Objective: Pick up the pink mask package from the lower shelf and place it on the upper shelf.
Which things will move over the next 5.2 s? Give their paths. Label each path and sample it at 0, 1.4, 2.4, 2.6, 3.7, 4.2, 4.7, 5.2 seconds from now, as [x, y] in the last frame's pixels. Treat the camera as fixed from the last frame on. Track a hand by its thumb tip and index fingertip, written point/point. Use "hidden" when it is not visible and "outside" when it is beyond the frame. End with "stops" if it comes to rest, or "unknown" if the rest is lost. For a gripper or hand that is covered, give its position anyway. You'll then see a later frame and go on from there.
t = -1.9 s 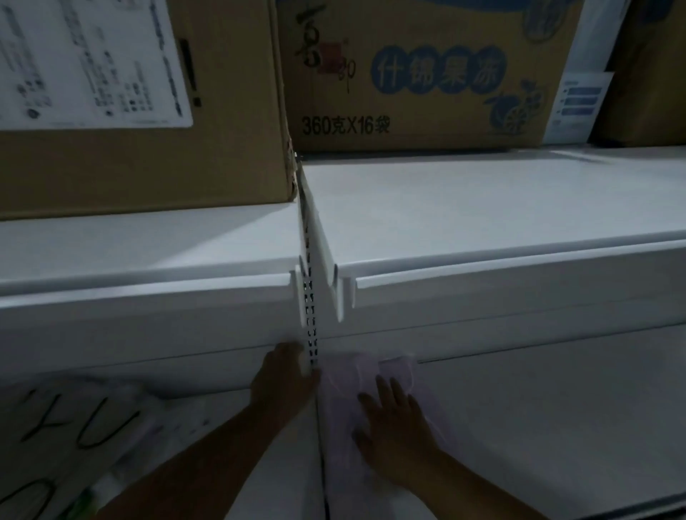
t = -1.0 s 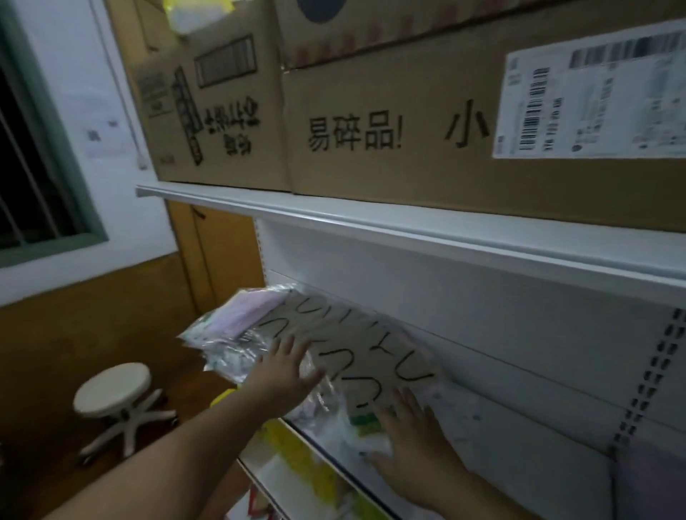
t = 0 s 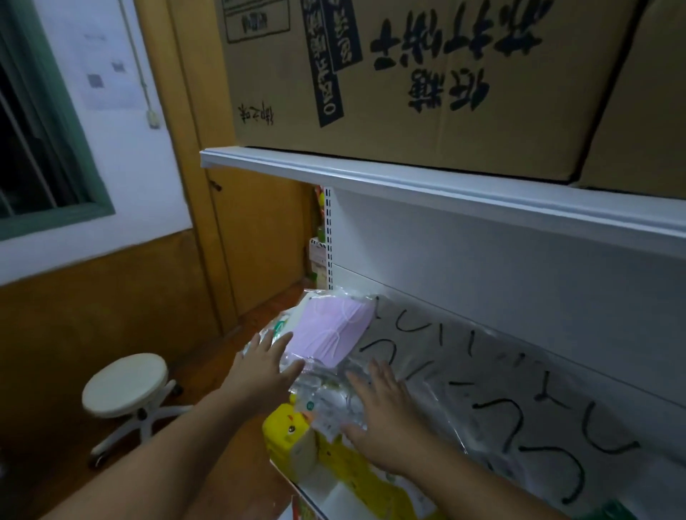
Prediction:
pink mask packages: [330, 329] [310, 319] [272, 314] [281, 311] [422, 388] outside hidden outside
left hand: [301, 360]/[293, 329] [313, 298]/[328, 308] [265, 292]/[276, 301] [281, 293]/[296, 301] [419, 348]/[428, 361] outside outside outside
right hand: [336, 414]/[345, 362] [289, 332]/[318, 291] [299, 302]/[310, 288] [278, 312]/[292, 290] [428, 417]/[422, 405] outside unknown

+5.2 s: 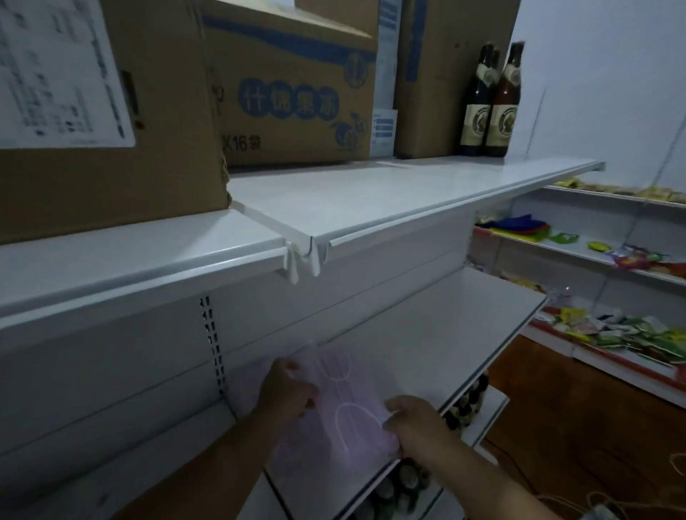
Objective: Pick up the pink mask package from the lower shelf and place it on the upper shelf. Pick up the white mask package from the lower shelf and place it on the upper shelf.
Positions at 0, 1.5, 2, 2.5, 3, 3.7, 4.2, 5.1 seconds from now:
pink mask packages: [348, 407] [301, 373] stops
left hand: [313, 394]/[303, 373] outside unknown
right hand: [388, 427]/[377, 416] outside outside outside outside outside outside unknown

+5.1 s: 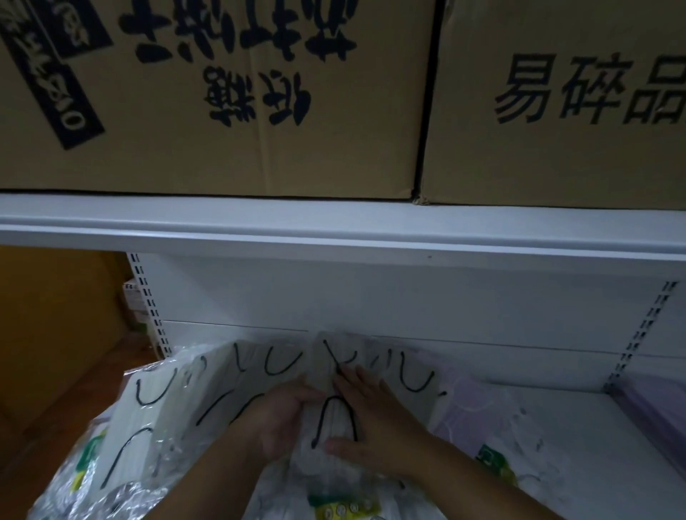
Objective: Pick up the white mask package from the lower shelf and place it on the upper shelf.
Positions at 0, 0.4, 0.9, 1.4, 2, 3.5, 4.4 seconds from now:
white mask packages with black loops: [330, 402] [308, 401] [321, 403] [313, 404] [308, 407] [317, 397] [455, 430]
left hand: [328, 398]/[341, 387] [297, 402]/[308, 395] [307, 403]/[320, 400] [302, 401]/[309, 397] [292, 407]/[301, 406] [310, 379]/[328, 390] [450, 387]/[458, 396]
right hand: [322, 442]/[334, 368] [367, 430]/[393, 376] [339, 394]/[353, 350] [345, 407]/[372, 354] [378, 375]/[393, 356] [314, 424]/[329, 359] [475, 456]/[474, 452]

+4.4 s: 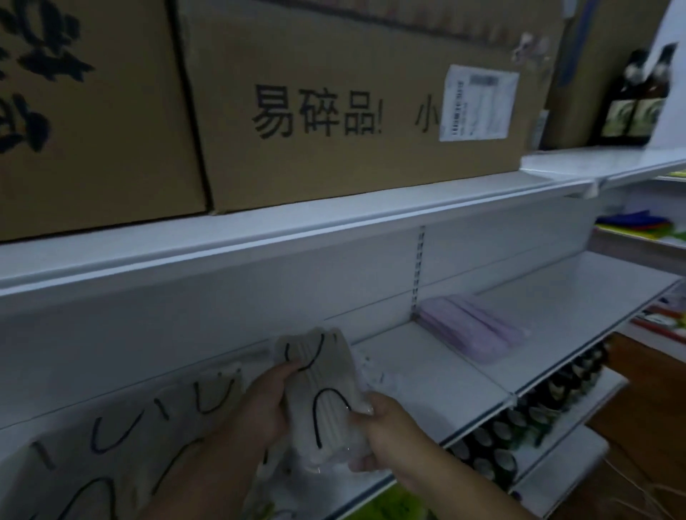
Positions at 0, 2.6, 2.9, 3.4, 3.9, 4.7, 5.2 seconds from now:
white mask packages with black loops: [319, 397] [544, 299] [534, 298] hidden hidden hidden hidden
left hand: [308, 364]/[316, 368] [511, 291]/[497, 287] [510, 290]/[484, 283] [458, 361]/[412, 350] [355, 500]/[291, 483] outside [110, 470]/[93, 455]
right hand: [336, 407]/[336, 405] [564, 296]/[548, 289] [535, 291]/[513, 274] [488, 340]/[459, 306] [418, 440]/[380, 383] [201, 453]/[190, 404] [177, 492]/[193, 403]

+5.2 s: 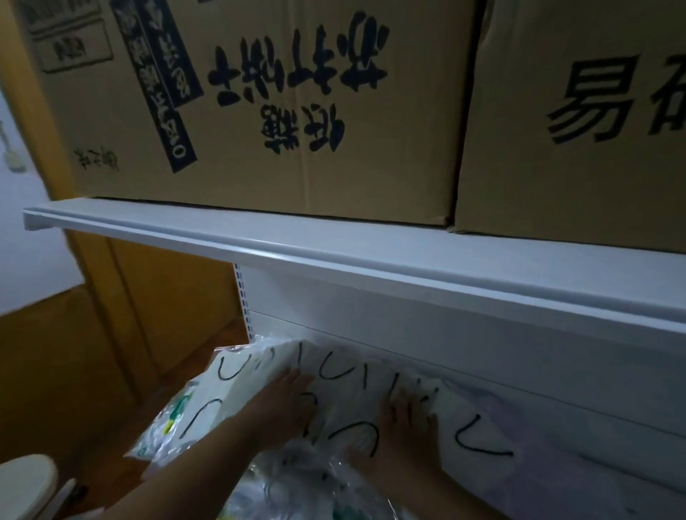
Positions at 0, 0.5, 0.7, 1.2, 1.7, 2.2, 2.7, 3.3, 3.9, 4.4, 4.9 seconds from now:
white mask packages with black loops: [327, 395] [313, 402] [288, 398] [288, 395] [292, 400] [241, 392] [231, 392] [218, 396] [193, 393] [207, 385] [188, 393]
left hand: [315, 395]/[314, 376] [327, 360]/[329, 378] [313, 373]/[320, 388] [283, 387]/[302, 380] [291, 371]/[311, 376] [237, 387]/[258, 363] [228, 383]/[252, 364] [240, 378]/[255, 381] [190, 387]/[206, 384] [216, 359]/[238, 370] [191, 389]/[205, 381]
right hand: [341, 450]/[385, 388] [347, 400]/[363, 382] [299, 424]/[318, 369] [334, 446]/[371, 392] [309, 398]/[330, 366] [292, 389]/[320, 350] [293, 395]/[313, 394] [212, 438]/[213, 389] [262, 399]/[295, 367] [199, 413]/[229, 357] [251, 409]/[295, 370]

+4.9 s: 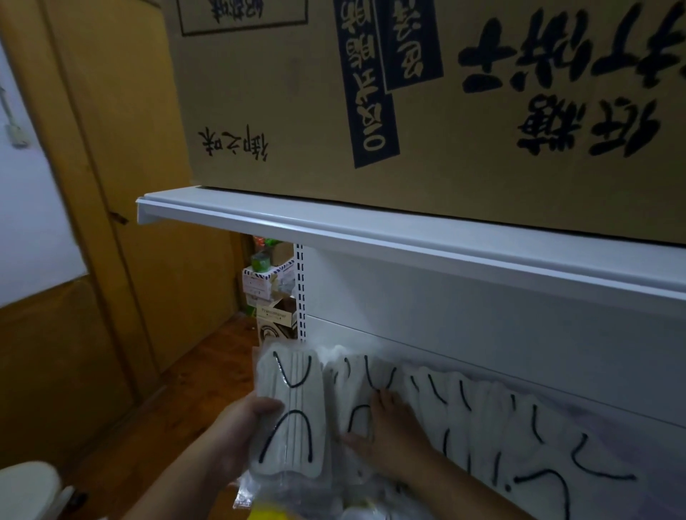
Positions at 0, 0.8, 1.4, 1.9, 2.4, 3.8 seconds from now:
white mask packages with black loops: [289, 414] [391, 393] [649, 492] outside hidden outside
left hand: [283, 407]/[286, 396] [388, 379]/[402, 389] [619, 453]/[648, 485] outside unknown
right hand: [342, 428]/[375, 383] [364, 414]/[411, 358] outside/[668, 517] unknown

